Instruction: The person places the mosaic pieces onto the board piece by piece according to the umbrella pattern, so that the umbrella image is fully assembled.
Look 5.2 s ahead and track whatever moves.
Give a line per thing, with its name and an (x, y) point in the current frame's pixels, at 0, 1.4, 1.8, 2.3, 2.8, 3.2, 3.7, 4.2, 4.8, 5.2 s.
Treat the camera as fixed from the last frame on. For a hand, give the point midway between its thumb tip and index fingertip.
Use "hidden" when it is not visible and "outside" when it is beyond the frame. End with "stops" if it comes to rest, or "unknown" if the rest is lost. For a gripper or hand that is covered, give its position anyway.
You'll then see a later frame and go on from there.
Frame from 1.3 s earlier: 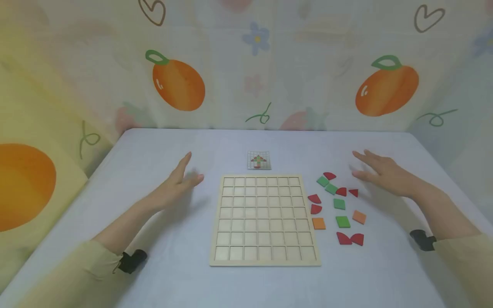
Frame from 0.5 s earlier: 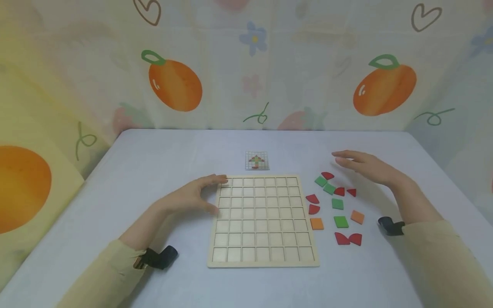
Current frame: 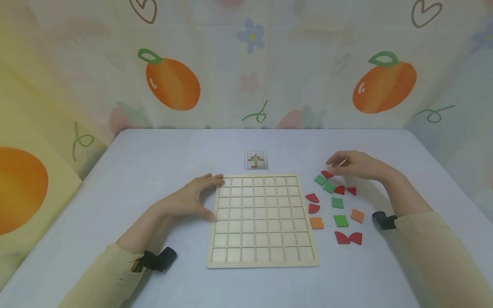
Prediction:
red triangle tile: (352, 191) (350, 184) (338, 173) (308, 170) (281, 169) (263, 171) (258, 175) (258, 186) (259, 191) (260, 192)
right hand: (322, 169) (345, 185) (330, 176) (303, 172) (277, 169) (260, 170) (254, 174) (254, 185) stops

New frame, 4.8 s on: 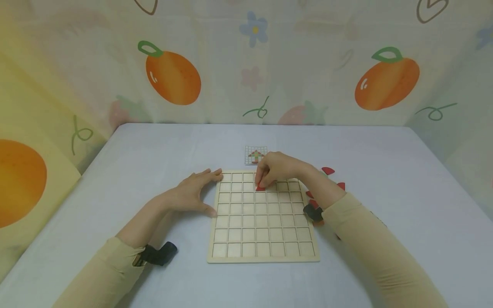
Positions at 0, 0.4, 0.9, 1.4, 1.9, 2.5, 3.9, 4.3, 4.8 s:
right hand: (255, 184) (255, 185) (255, 185) (263, 177) (282, 165) (315, 162) (322, 171) (323, 171) (321, 167)

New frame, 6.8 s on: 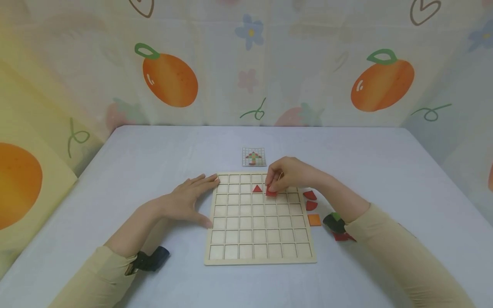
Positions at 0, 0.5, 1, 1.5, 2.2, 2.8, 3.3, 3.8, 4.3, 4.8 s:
right hand: (265, 187) (264, 194) (263, 194) (264, 196) (265, 193) (289, 184) (306, 187) (305, 195) stops

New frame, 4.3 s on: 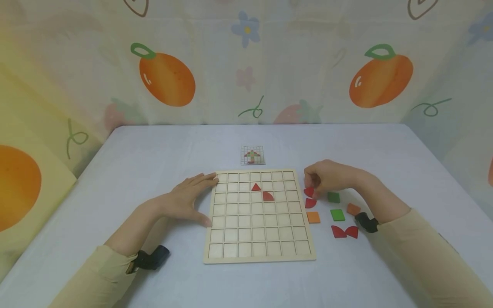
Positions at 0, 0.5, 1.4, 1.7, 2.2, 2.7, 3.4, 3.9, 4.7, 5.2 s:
red quarter-circle tile: (309, 192) (308, 189) (294, 189) (288, 191) (282, 197) (281, 202) (282, 207) stops
right hand: (306, 192) (305, 189) (287, 189) (281, 192) (273, 197) (273, 202) (275, 204) (275, 203) (278, 192) (297, 174)

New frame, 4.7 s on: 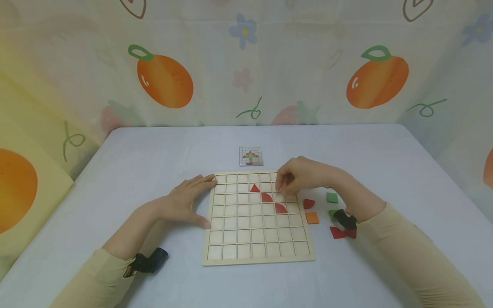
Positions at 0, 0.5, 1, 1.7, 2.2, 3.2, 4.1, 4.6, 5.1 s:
green square tile: hidden (316, 177) (316, 177) (315, 175) (316, 173) (312, 173) (284, 178) (268, 181) (255, 192)
right hand: (277, 193) (295, 175) (308, 172) (311, 175) (311, 175) (307, 170) (278, 175) (262, 178) (249, 187)

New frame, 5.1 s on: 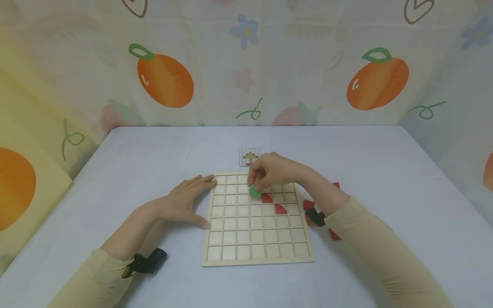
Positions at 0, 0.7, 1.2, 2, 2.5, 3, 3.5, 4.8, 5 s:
right hand: (249, 188) (250, 194) (250, 194) (253, 188) (264, 176) (288, 172) (313, 173) (319, 183) (319, 184)

